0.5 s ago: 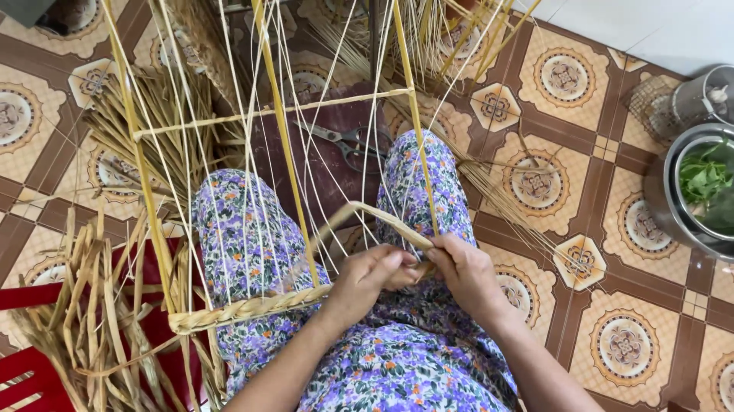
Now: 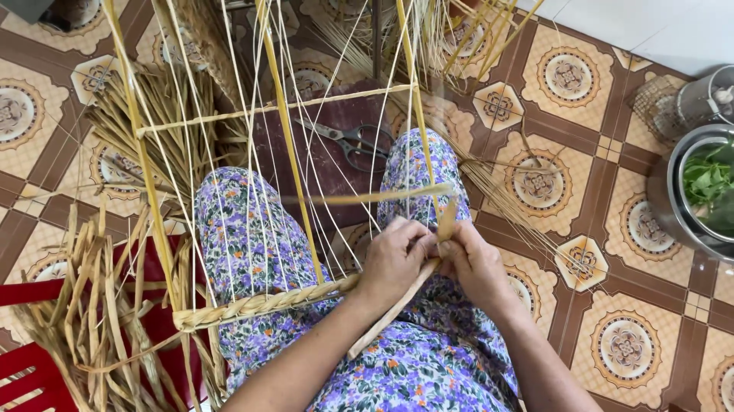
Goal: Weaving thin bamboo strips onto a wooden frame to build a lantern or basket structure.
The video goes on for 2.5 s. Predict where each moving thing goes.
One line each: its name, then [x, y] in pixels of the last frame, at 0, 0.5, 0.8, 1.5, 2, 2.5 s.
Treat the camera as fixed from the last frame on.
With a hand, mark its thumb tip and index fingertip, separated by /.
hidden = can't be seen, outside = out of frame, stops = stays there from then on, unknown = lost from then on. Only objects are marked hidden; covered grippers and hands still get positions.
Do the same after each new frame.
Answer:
long dried fiber weaving strand: [401, 193] [352, 312] [306, 253] [307, 242] [308, 236] [379, 295]
short dried fiber weaving strand: [393, 311] [378, 347] [393, 313] [384, 249] [378, 209] [415, 202]
left hand: [428, 237]/[427, 240] [428, 256]/[417, 195] [394, 264]/[387, 229] [395, 268]/[398, 266] [398, 243]/[394, 247] [417, 244]/[415, 246]
right hand: [444, 242]/[438, 238] [438, 253]/[425, 243] [429, 257]/[422, 242] [438, 244]/[435, 233] [420, 249]/[419, 241] [427, 245]/[424, 240]

